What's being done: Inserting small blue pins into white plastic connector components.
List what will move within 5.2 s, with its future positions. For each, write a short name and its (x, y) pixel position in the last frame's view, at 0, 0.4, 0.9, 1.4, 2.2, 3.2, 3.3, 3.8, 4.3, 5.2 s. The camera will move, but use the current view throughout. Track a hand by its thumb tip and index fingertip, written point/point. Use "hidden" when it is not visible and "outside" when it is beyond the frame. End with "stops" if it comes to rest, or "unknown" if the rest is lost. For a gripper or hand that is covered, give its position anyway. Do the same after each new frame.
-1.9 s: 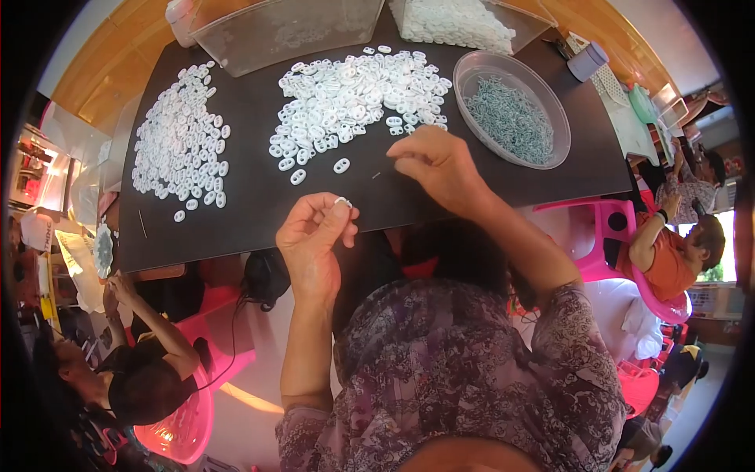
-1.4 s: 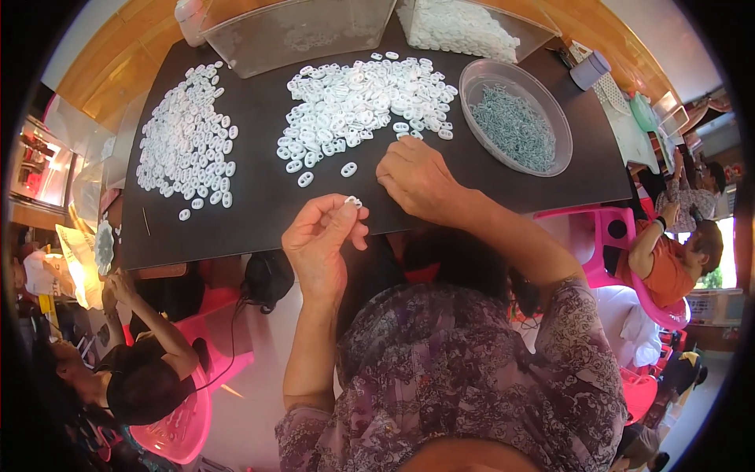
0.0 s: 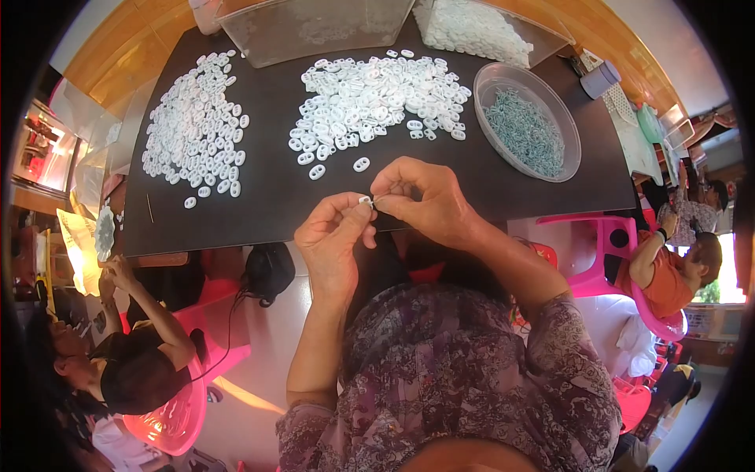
white oval plastic connector: (365, 201) (365, 204) (365, 205) (358, 202) (344, 200) (332, 195) (332, 204) (360, 235) (361, 232) (380, 206)
small blue metal pin: (373, 202) (372, 204) (370, 205) (365, 201) (351, 197) (337, 186) (336, 195) (366, 227) (366, 225) (385, 199)
white oval plastic connector: (361, 164) (361, 164) (361, 164) (361, 164) (359, 166) (429, 253) (429, 253) (427, 259) (425, 263) (404, 189)
left hand: (363, 205)/(366, 199) (364, 207)/(368, 203) (364, 208)/(365, 204) (359, 205)/(359, 199) (346, 205)/(340, 190) (334, 197)/(325, 183) (335, 206)/(326, 193) (362, 240)/(351, 223) (364, 238)/(355, 223) (380, 207)/(374, 194)
right hand: (382, 200)/(383, 191) (379, 205)/(377, 196) (380, 206)/(382, 204) (375, 201)/(373, 202) (368, 169)/(363, 160) (442, 216)/(437, 206) (464, 239)/(457, 228) (421, 256)/(420, 247) (426, 264)/(423, 258) (415, 190)/(411, 182)

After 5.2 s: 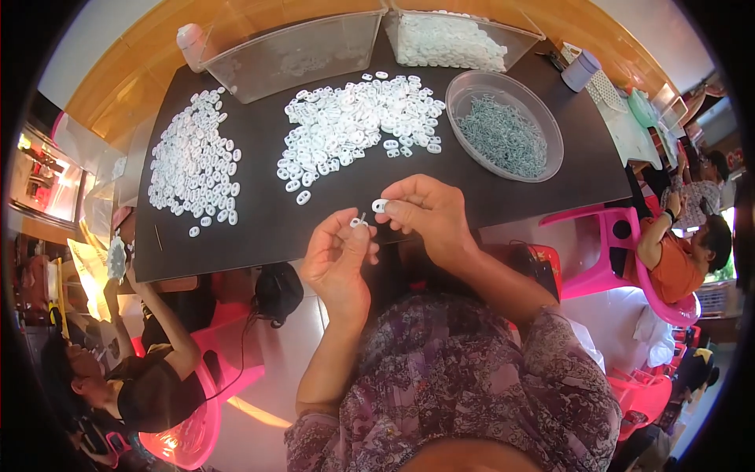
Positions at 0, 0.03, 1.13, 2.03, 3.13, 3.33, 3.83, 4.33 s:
white oval plastic connector: (380, 205) (379, 203) (367, 199) (365, 201) (354, 206) (353, 208) (349, 216) (345, 220)
right hand: (391, 205)/(388, 199) (390, 203)/(388, 197) (377, 195)/(377, 196) (375, 195)/(373, 196) (365, 201)/(364, 195) (364, 202)/(361, 196) (363, 210)/(361, 209) (360, 217)/(359, 216)

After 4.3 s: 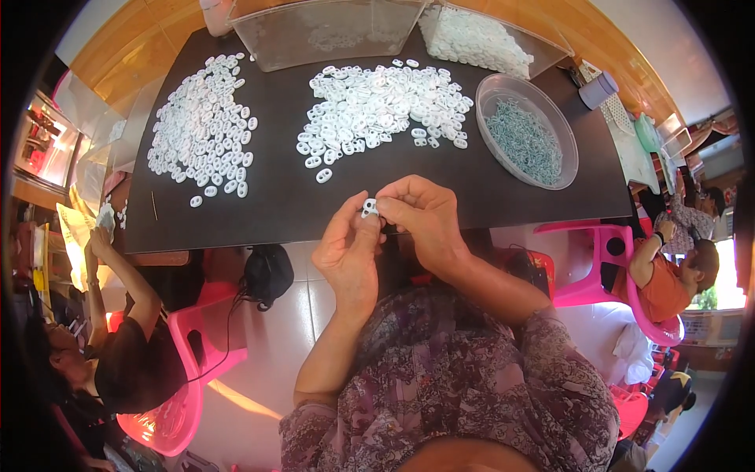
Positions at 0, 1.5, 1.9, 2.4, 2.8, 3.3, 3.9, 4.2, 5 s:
white oval plastic connector: (368, 214) (393, 216) (397, 214) (390, 212) (389, 215) (393, 220) (390, 221) (395, 228) (384, 207)
white oval plastic connector: (370, 205) (393, 209) (396, 209) (389, 206) (389, 211) (394, 216) (391, 217) (395, 225) (385, 205)
left hand: (373, 215)/(364, 195) (386, 215)/(382, 196) (385, 211)/(384, 200) (376, 211)/(377, 198) (373, 216)/(374, 203) (377, 222)/(380, 210) (378, 216)/(380, 210) (382, 230)/(384, 219) (370, 209)/(375, 207)
right hand: (385, 203)/(384, 203) (400, 222)/(403, 199) (400, 222)/(404, 199) (391, 225)/(399, 198) (389, 229)/(399, 204) (394, 227)/(404, 207) (388, 228)/(399, 209) (392, 234)/(401, 210) (383, 208)/(391, 197)

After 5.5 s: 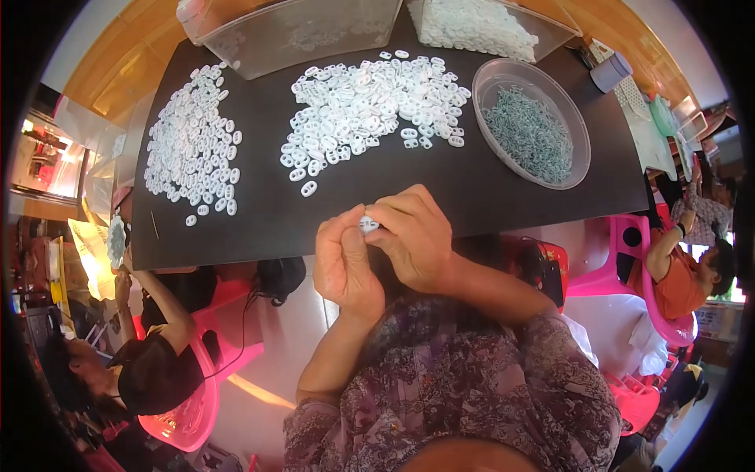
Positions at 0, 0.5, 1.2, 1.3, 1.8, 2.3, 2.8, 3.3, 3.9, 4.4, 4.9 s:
left hand: (350, 228)/(347, 205) (463, 319)/(470, 312) (504, 338)/(503, 327) unknown
right hand: (373, 228)/(378, 212) (507, 18)/(510, 12) (507, 28)/(504, 23) (490, 42)/(485, 36) (446, 112)/(442, 112) (421, 160)/(418, 158) (445, 164)/(444, 161) (461, 176)/(459, 174) (434, 183)/(432, 177) (371, 170)/(361, 164) (368, 177)/(348, 174)

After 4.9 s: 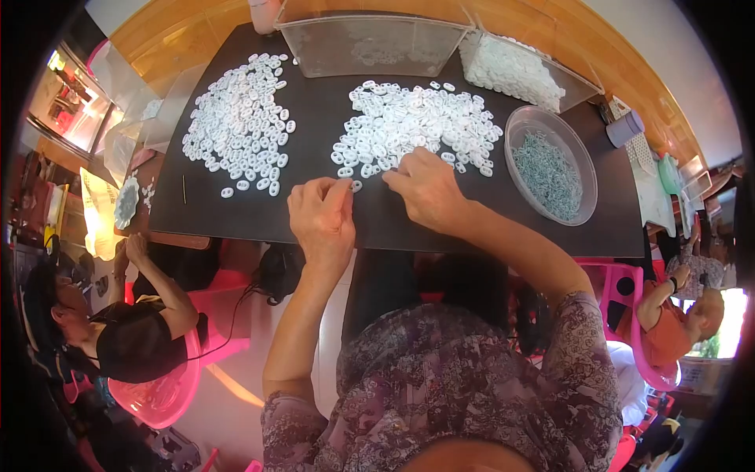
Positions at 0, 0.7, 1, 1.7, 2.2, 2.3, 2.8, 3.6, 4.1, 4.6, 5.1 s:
white oval plastic connector: hidden (393, 185) (392, 186) (402, 202) (402, 198) (398, 193) (393, 198) (405, 201) (413, 207) (410, 210) (411, 214)
small blue metal pin: hidden hidden hidden (417, 166) (417, 166) (417, 166) (418, 178) (421, 197) (421, 211) (418, 214) (416, 216)
left hand: (346, 195)/(351, 182) (352, 192)/(361, 172) (344, 188)/(350, 171) (402, 207)/(398, 198) (401, 200)/(402, 195) (398, 199)/(398, 193) (390, 201)/(390, 194) (404, 205)/(404, 200) (412, 212)/(415, 210) (410, 214)/(412, 212) (409, 217)/(411, 215)
right hand: (405, 185)/(389, 179) (414, 192)/(401, 183) (406, 188)/(400, 183) (416, 204)/(410, 207) (452, 196)/(451, 192) (462, 190)/(462, 185) (428, 172)/(420, 171) (427, 201)/(428, 189) (427, 215)/(428, 203) (424, 218)/(425, 206) (419, 220)/(419, 207)

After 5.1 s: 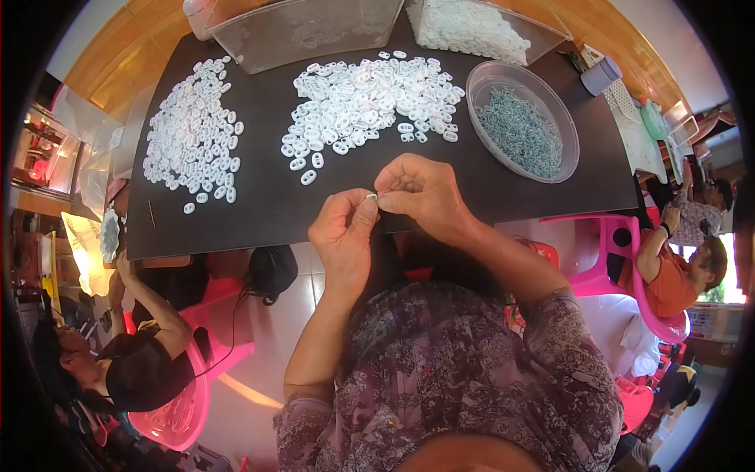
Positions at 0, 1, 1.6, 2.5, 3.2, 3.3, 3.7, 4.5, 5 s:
white oval plastic connector: (372, 196) (369, 198) (367, 188) (367, 181) (368, 194) (367, 195) (367, 197) (366, 202) (371, 207)
small blue metal pin: (377, 197) (374, 200) (378, 187) (377, 179) (373, 188) (372, 189) (371, 192) hidden hidden
white oval plastic connector: (405, 127) (405, 127) (405, 127) (390, 153) (377, 177) (375, 178) (370, 185) (368, 193) (370, 197)
left hand: (370, 200)/(372, 197) (367, 203)/(372, 198) (363, 190)/(365, 184) (362, 186)/(360, 171) (368, 199)/(363, 186) (367, 199)/(361, 187) (365, 200)/(363, 190) (369, 204)/(363, 180) (370, 207)/(365, 184)
right hand: (382, 200)/(380, 187) (382, 198)/(381, 198) (424, 133)/(419, 128) (394, 156)/(390, 145) (387, 178)/(380, 170) (385, 179)/(379, 171) (380, 184)/(373, 176) (378, 193)/(371, 190) (381, 193)/(375, 192)

